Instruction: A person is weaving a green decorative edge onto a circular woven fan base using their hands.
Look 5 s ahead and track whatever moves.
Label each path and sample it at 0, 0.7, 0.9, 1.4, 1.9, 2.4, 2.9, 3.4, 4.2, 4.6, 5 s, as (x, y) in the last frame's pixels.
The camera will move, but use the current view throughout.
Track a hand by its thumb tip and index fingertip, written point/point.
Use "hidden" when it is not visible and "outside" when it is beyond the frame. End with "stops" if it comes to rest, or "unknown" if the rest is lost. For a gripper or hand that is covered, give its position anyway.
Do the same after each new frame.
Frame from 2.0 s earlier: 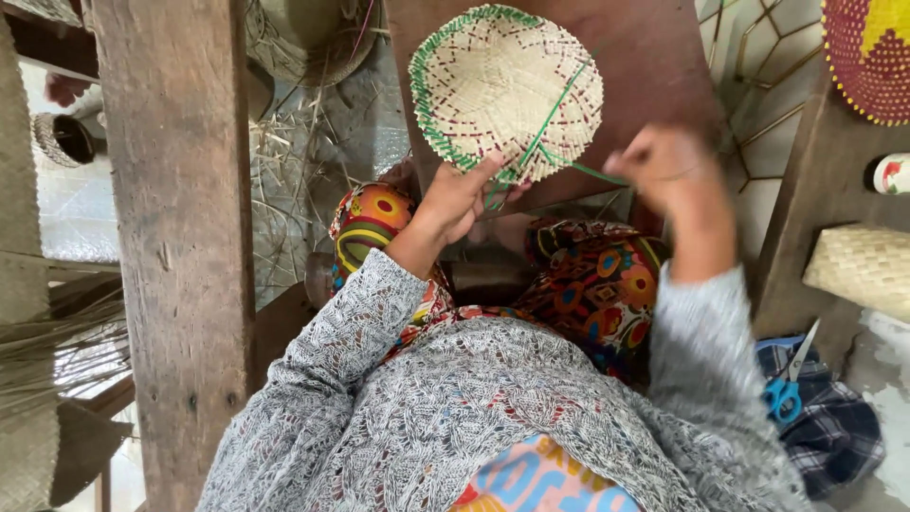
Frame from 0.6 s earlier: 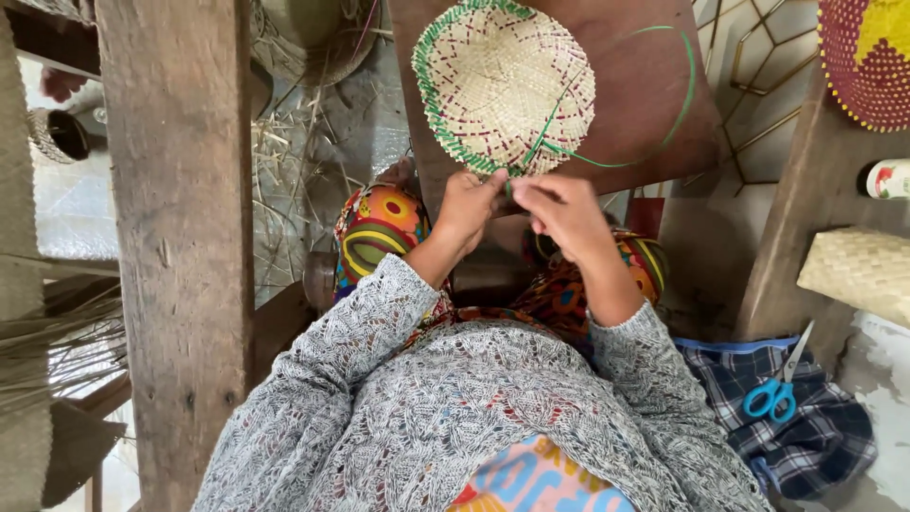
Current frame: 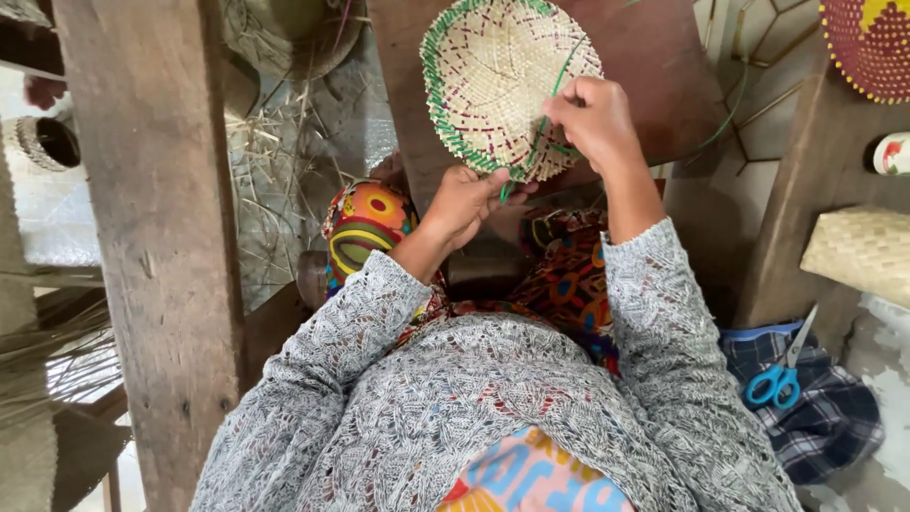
round woven fan base: (510, 90) (518, 90) (520, 88) (510, 86) (491, 89) (474, 95) (457, 86) (461, 89) (472, 76) (476, 72) (480, 73)
green weaving strip: (547, 114) (575, 85) (577, 83) (570, 83) (626, 159) (576, 117) (513, 85) (516, 90) (483, 247) (480, 224) (481, 220)
left hand: (508, 172)/(472, 199) (514, 176)/(512, 196) (516, 177)/(508, 197) (516, 180)/(490, 193) (517, 178)/(509, 177) (510, 178)/(515, 182) (496, 163)/(502, 169) (503, 163)/(498, 171) (499, 153)/(512, 160) (506, 151)/(514, 158) (507, 148)/(516, 158)
right hand: (549, 102)/(560, 119) (586, 55)/(587, 68) (587, 55)/(588, 67) (579, 57)/(593, 70) (512, 192)/(505, 203) (492, 227)/(485, 232) (502, 231)/(497, 224) (504, 211)/(492, 210) (464, 275)/(469, 284) (487, 216)/(489, 213) (489, 221)/(487, 200)

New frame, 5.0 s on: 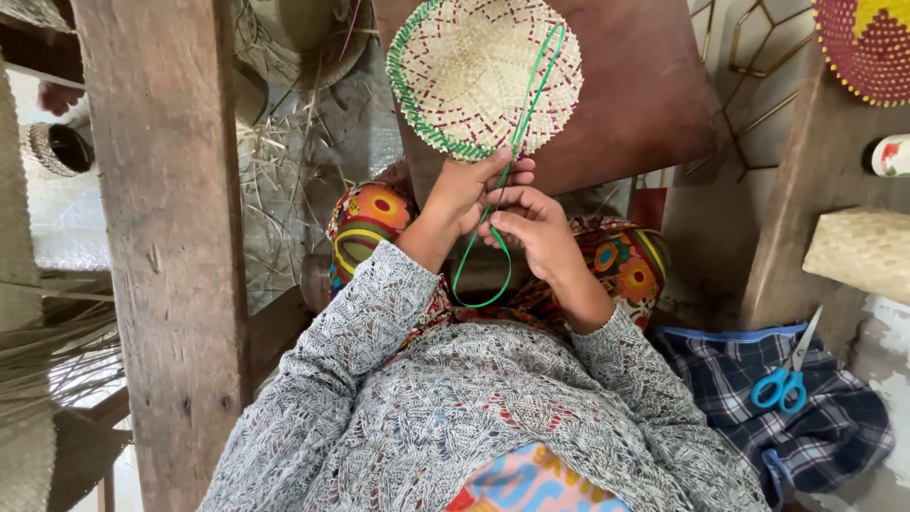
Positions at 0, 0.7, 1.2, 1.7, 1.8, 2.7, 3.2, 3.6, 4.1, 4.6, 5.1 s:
round woven fan base: (483, 74) (482, 76) (491, 76) (495, 75) (492, 76) (493, 77) (501, 80) (512, 85) (485, 69) (484, 67) (493, 74)
green weaving strip: (483, 218) (484, 218) (484, 212) (489, 211) (488, 211) (491, 205) (495, 199) (506, 189) (502, 197) (492, 196) (498, 190)
left hand: (509, 147)/(518, 158) (510, 152)/(512, 157) (513, 156)/(512, 157) (519, 158)/(522, 166) (521, 158)/(520, 161) (516, 155)/(510, 152) (512, 162)/(505, 162) (517, 168)/(507, 167) (514, 138)/(512, 139) (510, 145)/(507, 131) (514, 149)/(513, 140)
right hand: (491, 217)/(489, 198) (496, 220)/(494, 195) (512, 219)/(502, 191) (494, 207)/(498, 186) (495, 207)/(498, 187) (500, 199)/(504, 189) (491, 204)/(492, 191) (504, 195)/(506, 193) (500, 209)/(494, 204) (450, 320)/(456, 322) (475, 223)/(479, 234)

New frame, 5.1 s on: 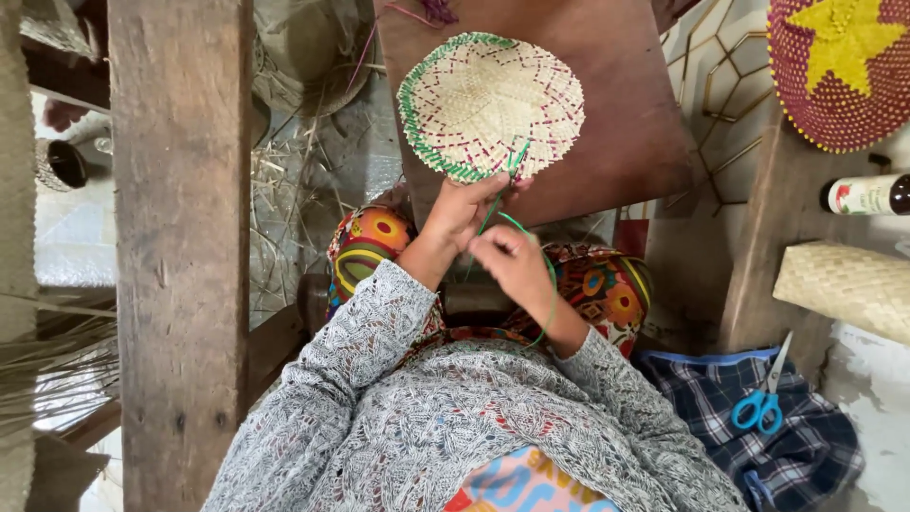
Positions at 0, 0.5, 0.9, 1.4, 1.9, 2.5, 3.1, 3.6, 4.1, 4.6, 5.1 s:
round woven fan base: (491, 108) (495, 104) (491, 101) (478, 107) (481, 106) (471, 100) (481, 106) (486, 105) (483, 106) (494, 110) (500, 114)
green weaving strip: (493, 213) (544, 245) (545, 248) (535, 247) (539, 248) (513, 220) (518, 254) (509, 222) (511, 226) stops
left hand: (509, 176)/(508, 168) (519, 192)/(509, 178) (524, 192)/(501, 212) (518, 174)/(499, 158) (508, 185)/(494, 172) (503, 159)/(496, 159) (508, 173)/(494, 163) (507, 176)/(502, 168) (508, 175)/(502, 165) stops
right hand: (472, 244)/(475, 255) (540, 165)/(539, 160) (525, 174)/(537, 179) (519, 174)/(517, 168) (519, 166)/(520, 163) (489, 219)/(493, 213) (474, 241)/(477, 245) (462, 252)/(467, 257) (460, 259)/(464, 264) (459, 259)/(462, 261) (475, 286)/(471, 285)

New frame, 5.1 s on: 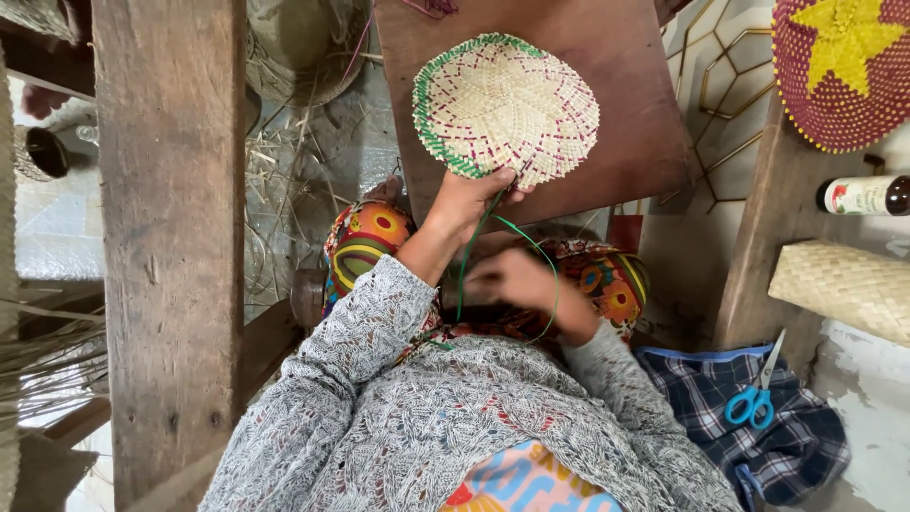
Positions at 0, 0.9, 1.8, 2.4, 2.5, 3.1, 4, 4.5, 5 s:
green weaving strip: (512, 228) (506, 211) (483, 210) (539, 143) (567, 128) (527, 130) (515, 143) (554, 105) (548, 108)
left hand: (518, 174)/(509, 155) (527, 164)/(526, 148) (508, 175)/(500, 161) (498, 189)/(487, 170) (501, 190)/(492, 172) (504, 185)/(501, 172) (502, 184)/(492, 170) (508, 184)/(498, 164) (501, 180)/(496, 168)
right hand: (477, 283)/(473, 282) (570, 115)/(570, 118) (529, 178)/(539, 176) (656, 23)/(661, 12) (665, 27)/(662, 20) (567, 119)/(570, 125) (564, 145)/(566, 147) (555, 140)/(558, 144) (552, 140)/(557, 145)

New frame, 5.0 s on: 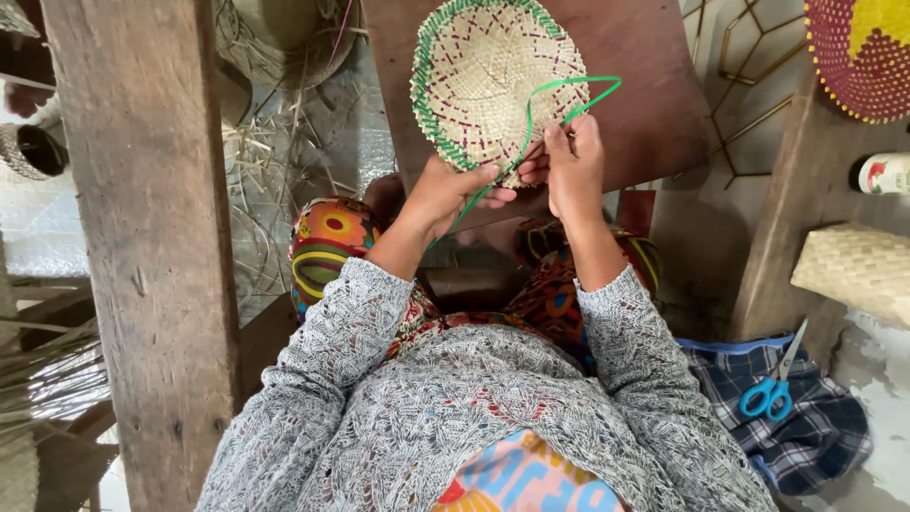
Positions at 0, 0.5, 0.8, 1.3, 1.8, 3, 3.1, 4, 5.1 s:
round woven fan base: (499, 87) (504, 91) (504, 90) (506, 95) (511, 95) (516, 99) (521, 103) (496, 79) (497, 79)
green weaving strip: (547, 88) (553, 105) (539, 130) (554, 113) (557, 114) (584, 113) (627, 78) (536, 131) (536, 137)
left hand: (499, 171)/(494, 157) (502, 174)/(498, 163) (500, 170)/(494, 160) (501, 175)/(498, 164) (503, 175)/(501, 166) (512, 185)/(514, 179) (512, 186)/(517, 183) (502, 167)/(500, 177) (498, 170)/(496, 172)
right hand: (554, 123)/(559, 128) (553, 130)/(555, 137) (560, 139)/(562, 143) (550, 142)/(557, 146) (542, 145)/(556, 149) (597, 94)/(594, 94) (651, 52)/(638, 51) (493, 206)/(491, 180) (521, 179)/(534, 164)

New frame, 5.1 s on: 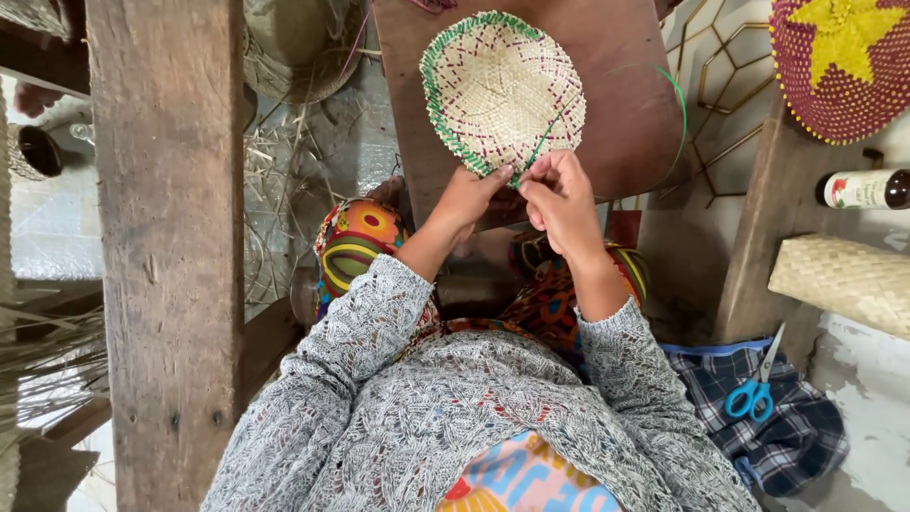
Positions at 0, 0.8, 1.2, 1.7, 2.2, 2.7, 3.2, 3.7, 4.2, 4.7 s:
green weaving strip: (540, 145) (537, 147) (542, 146) (535, 151) (542, 156) (540, 152) (547, 149) (572, 112) (574, 106) (584, 101)
left hand: (500, 179)/(498, 181) (507, 180)/(501, 189) (503, 175)/(502, 183) (504, 178)/(499, 184) (503, 182)/(500, 184) (511, 171)/(511, 169) (515, 172)/(519, 168) (514, 176)/(513, 186) (515, 179)/(512, 191) (521, 188)/(512, 200)
right hand: (525, 184)/(537, 170) (526, 181)/(518, 180) (521, 187)/(530, 168) (515, 192)/(514, 187) (521, 196)/(520, 196) (571, 146)/(568, 143) (544, 138)/(560, 136) (573, 115)/(584, 122) (572, 111)/(581, 122) (569, 109)/(579, 123)

